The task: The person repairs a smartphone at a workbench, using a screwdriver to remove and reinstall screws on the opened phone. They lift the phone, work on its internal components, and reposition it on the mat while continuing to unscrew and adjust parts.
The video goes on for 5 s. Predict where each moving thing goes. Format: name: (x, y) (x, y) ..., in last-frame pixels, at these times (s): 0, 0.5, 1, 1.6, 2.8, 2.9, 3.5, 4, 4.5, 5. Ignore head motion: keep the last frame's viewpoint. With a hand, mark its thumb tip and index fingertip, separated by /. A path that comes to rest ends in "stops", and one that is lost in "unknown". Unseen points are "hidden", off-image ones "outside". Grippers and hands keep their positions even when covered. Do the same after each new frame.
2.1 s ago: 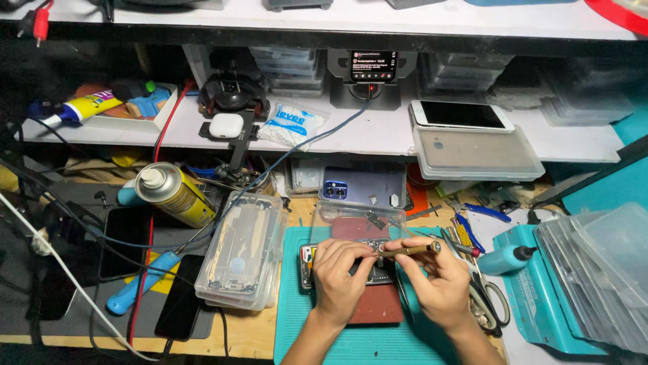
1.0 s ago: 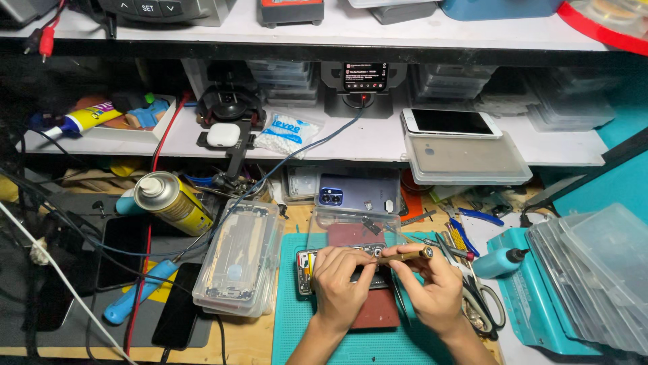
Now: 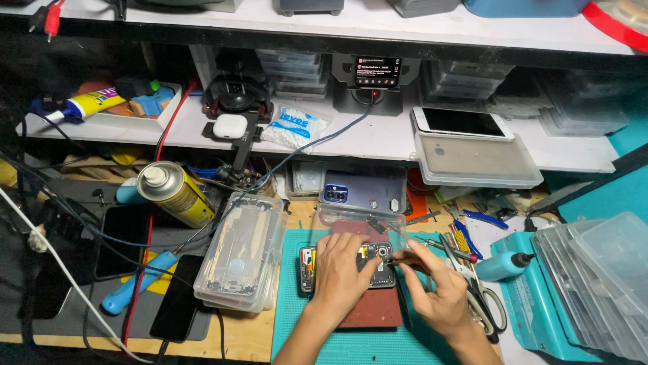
opened smartphone with exposed internals: (347, 268) (347, 267) (348, 268) (348, 269) (347, 269) (347, 269) (349, 268) (360, 276) stops
gold precision screwdriver: (407, 259) (393, 261) (387, 253) (386, 253) (387, 255) (387, 256) (408, 253) (397, 212) (402, 222) (393, 210)
left hand: (378, 260)/(366, 239) (378, 260)/(367, 240) (376, 258)/(366, 238) (377, 259)/(367, 239) (377, 259)/(367, 240) (378, 260)/(367, 240) (380, 260)/(367, 240) (395, 276)/(383, 251) (369, 238)/(366, 228) (363, 235)/(358, 231)
right hand: (405, 268)/(413, 238) (391, 274)/(392, 250) (397, 270)/(392, 245) (393, 270)/(392, 245) (398, 269)/(388, 243) (399, 269)/(388, 244) (409, 256)/(407, 239) (392, 216)/(393, 208) (397, 227)/(397, 219) (389, 213)/(389, 206)

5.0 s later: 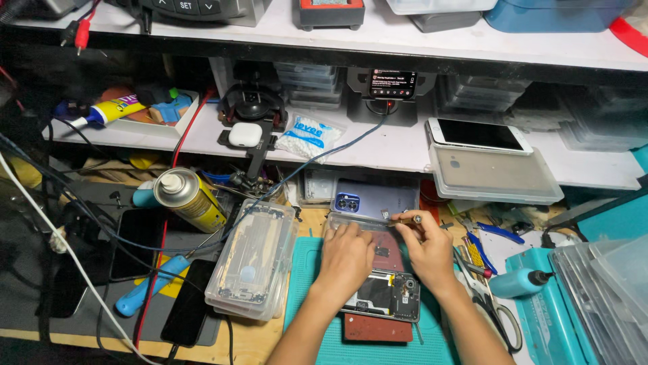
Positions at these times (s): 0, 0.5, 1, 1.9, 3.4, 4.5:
gold precision screwdriver: (405, 221) (408, 221) (421, 233) (426, 235) (413, 245) (444, 254)
left hand: (373, 246)/(368, 241) (364, 240)/(361, 233) (381, 253)/(374, 239) (380, 251)/(378, 246) (379, 254)/(377, 248) (381, 267)/(374, 263)
right hand: (401, 224)/(401, 217) (402, 226)/(403, 218) (421, 236)/(422, 227) (424, 236)/(425, 228) (404, 249)/(411, 241) (440, 259)/(460, 228)

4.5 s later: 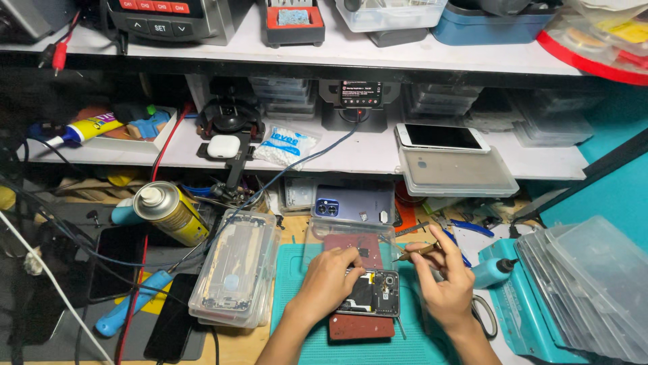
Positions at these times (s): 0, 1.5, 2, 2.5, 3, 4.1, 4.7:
opened smartphone with exposed internals: (355, 291) (347, 275) stops
gold precision screwdriver: (420, 251) (410, 257) (401, 262) (387, 264) (386, 263) (378, 266) (383, 263)
left hand: (362, 268)/(356, 265) (340, 250)/(333, 250) stops
right hand: (417, 256)/(433, 226) (410, 261)/(426, 232) (398, 271)/(404, 244) (384, 273)/(388, 247) (383, 271)/(384, 250) (394, 279)/(381, 258) (382, 274)/(382, 248)

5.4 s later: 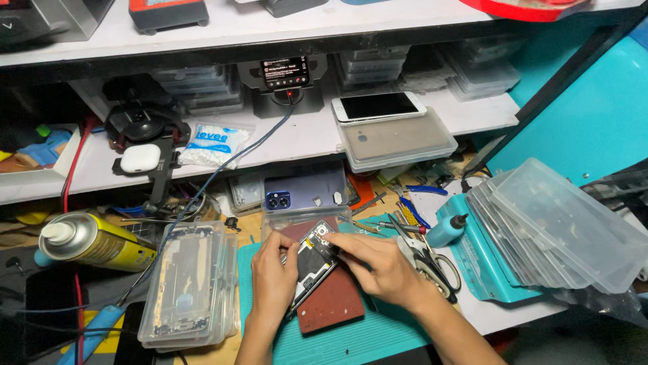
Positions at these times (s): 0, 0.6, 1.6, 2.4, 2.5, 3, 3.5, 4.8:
opened smartphone with exposed internals: (307, 266) (308, 265) (311, 264) (323, 266) stops
gold precision screwdriver: (332, 246) (336, 248) (364, 234) (353, 214) (347, 211) (344, 189) (347, 185) (349, 236)
small fingerprint sensor part: (337, 198) (337, 198) (337, 198) (337, 198) (337, 198) (336, 196) (331, 193) (318, 243)
left hand: (295, 243)/(290, 245) (296, 243)/(291, 245) (301, 239)/(295, 241) (305, 251)/(298, 253) (304, 253)/(297, 255) (290, 241)/(285, 240) (297, 238)/(296, 228) (320, 250)/(320, 240)
right hand: (344, 259)/(334, 237) (344, 259)/(336, 236) (351, 238)/(372, 249) (339, 216)/(352, 220) (335, 214)/(343, 215) (338, 198)/(355, 196) (338, 194)/(346, 192) (337, 249)/(332, 241)

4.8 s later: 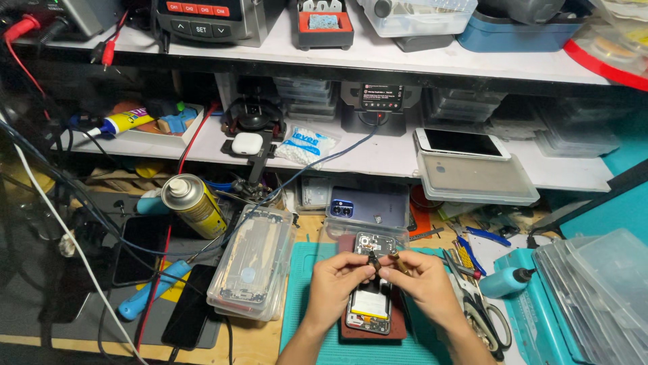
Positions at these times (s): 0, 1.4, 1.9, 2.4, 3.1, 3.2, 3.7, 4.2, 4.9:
gold precision screwdriver: (400, 264) (391, 280) (406, 271) (402, 271) stops
small fingerprint sensor part: (374, 262) (368, 283) (376, 278) stops
left hand: (370, 270)/(372, 260) (361, 286)/(367, 275) (365, 309)/(361, 304) (361, 328)/(358, 328) (363, 332)/(362, 329) (364, 332)/(361, 329) (364, 333)/(360, 329) (366, 327)/(360, 324) (359, 281)/(346, 259)
right hand: (386, 273)/(382, 265) (376, 285)/(374, 277) (388, 276)/(387, 271) (386, 276)/(385, 271) stops

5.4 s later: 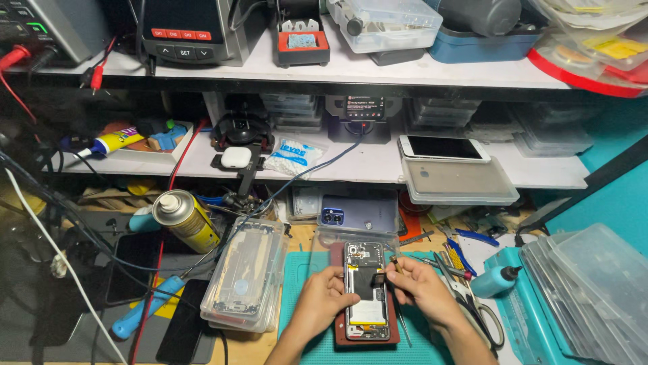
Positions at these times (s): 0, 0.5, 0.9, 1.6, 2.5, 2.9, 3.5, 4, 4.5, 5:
opened smartphone with exposed internals: (366, 291) (355, 279) (337, 249) (339, 252) (337, 254) stops
gold precision screwdriver: (400, 268) (408, 264) (408, 266) (404, 261) (378, 264) (402, 267) (395, 259) (393, 265) stops
small fingerprint sensor part: (379, 279) (394, 277) (389, 282) hidden hidden hidden hidden hidden hidden hidden
left hand: (357, 296)/(351, 272) (343, 280)/(341, 272) (338, 261)/(339, 253) (349, 264)/(352, 253) stops
right hand: (389, 273)/(388, 278) (399, 269)/(391, 267) (393, 272)/(391, 267) (397, 261)/(391, 256) (369, 286)/(369, 256) (389, 263)/(392, 252) (380, 253)/(387, 251) (385, 265)/(383, 255) (379, 267)/(385, 259) (380, 272)/(382, 255)

